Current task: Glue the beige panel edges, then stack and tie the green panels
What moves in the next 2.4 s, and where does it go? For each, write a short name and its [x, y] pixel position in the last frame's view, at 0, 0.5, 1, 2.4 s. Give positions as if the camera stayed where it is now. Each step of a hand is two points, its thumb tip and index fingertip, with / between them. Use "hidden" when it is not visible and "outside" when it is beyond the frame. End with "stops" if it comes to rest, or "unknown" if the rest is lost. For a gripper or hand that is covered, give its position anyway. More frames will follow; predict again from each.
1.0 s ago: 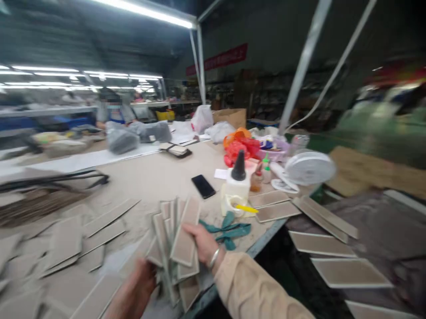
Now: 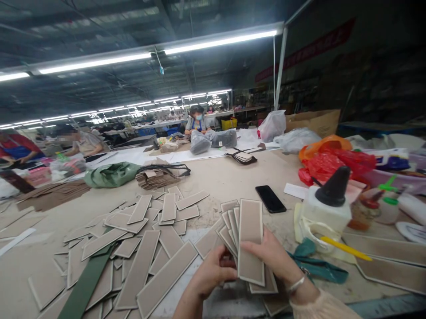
stack of beige and green panels: [248, 244] [236, 240] [243, 224] [202, 241]
knotted teal fabric strip: [311, 264] [311, 264] hidden [247, 245]
left hand: [240, 276]/[238, 246] [222, 239]/[217, 232] [239, 258]/[231, 226] [189, 228]/[198, 221]
right hand: [244, 243]/[244, 223] [257, 260]/[243, 227] [237, 245]/[250, 211] [257, 235]/[259, 243]

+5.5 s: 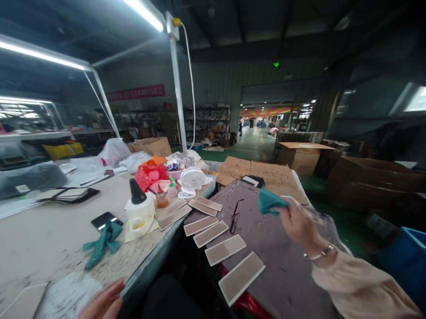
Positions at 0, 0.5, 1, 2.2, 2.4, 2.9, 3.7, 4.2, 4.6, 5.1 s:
long teal fabric strip: [272, 202] hidden outside outside outside outside outside stops
beige rectangular panel: hidden hidden outside outside outside outside outside [15, 316] [37, 268] outside
right hand: [281, 205]/[276, 199] outside [108, 264]/[117, 270] [31, 311]/[50, 286] outside/[44, 286] [28, 318]/[45, 302] outside/[30, 303] [22, 305]/[46, 281] [44, 255]/[57, 247] outside

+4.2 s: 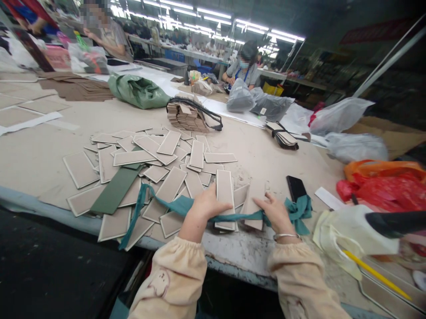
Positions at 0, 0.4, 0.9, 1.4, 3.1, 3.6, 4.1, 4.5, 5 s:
stack of beige and green panels: [225, 199] [226, 197] [225, 198] [226, 196] [205, 177] [207, 178] [223, 177] [227, 182] [225, 201]
beige rectangular panel: [254, 203] [265, 179] stops
beige rectangular panel: [240, 196] [240, 196] [240, 196] [240, 196] [240, 199] [218, 168] hidden hidden hidden
left hand: [231, 206]/[219, 187] [231, 205]/[219, 188] [227, 200]/[218, 188] [228, 197]/[219, 191] [181, 166]/[193, 166] [191, 168]/[200, 167] [225, 183]/[217, 167] [234, 188]/[227, 171] [213, 172]/[223, 173]
right hand: [255, 198]/[260, 192] [270, 175]/[272, 174] [247, 218]/[247, 204] [226, 203]/[230, 206] [238, 198]/[240, 191] [214, 159]/[214, 165] [220, 192]/[226, 166] [220, 202]/[239, 171] [231, 187]/[235, 166]

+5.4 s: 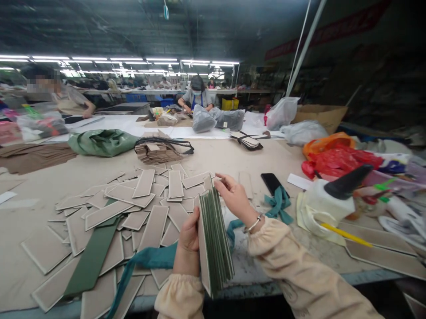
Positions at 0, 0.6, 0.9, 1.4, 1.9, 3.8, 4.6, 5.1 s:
stack of beige and green panels: [214, 241] [212, 241] [228, 233] [264, 245] [274, 242] [223, 232] [225, 229] [225, 230]
long teal fabric strip: [166, 258] [166, 258] [166, 258] [166, 258] [166, 258] [210, 247] [188, 247] [188, 247]
left hand: [198, 206]/[209, 207] [203, 208]/[215, 204] [214, 205]/[214, 195] [272, 269]/[243, 216] [277, 264]/[256, 215] [216, 216]/[201, 203] [236, 246]/[209, 211] [236, 244]/[209, 211]
right hand: [214, 182]/[213, 174] [216, 183]/[208, 189] [233, 213]/[232, 186] [255, 262]/[258, 214] unknown

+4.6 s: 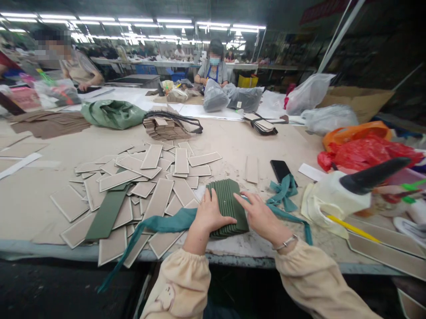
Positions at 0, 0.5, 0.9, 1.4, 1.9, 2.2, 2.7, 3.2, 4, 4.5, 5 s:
right hand: [252, 209]/[234, 194] [247, 215]/[226, 208] [240, 209]/[224, 196] [241, 216]/[225, 204] [239, 221]/[226, 209] [235, 207]/[222, 195] [239, 211]/[225, 200] [226, 217]/[234, 193] [240, 217]/[240, 190] [254, 212]/[255, 189] [251, 212]/[251, 190]

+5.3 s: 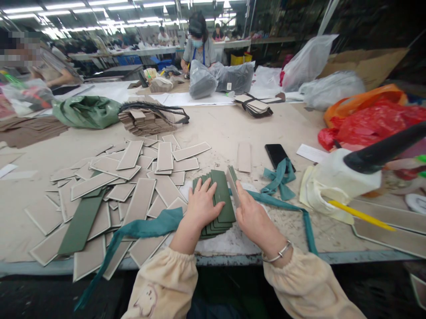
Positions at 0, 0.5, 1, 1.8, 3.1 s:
left hand: [223, 203]/[217, 184] [216, 183]/[216, 184] [217, 184]/[215, 179] [216, 192]/[216, 185] [226, 209]/[227, 209]

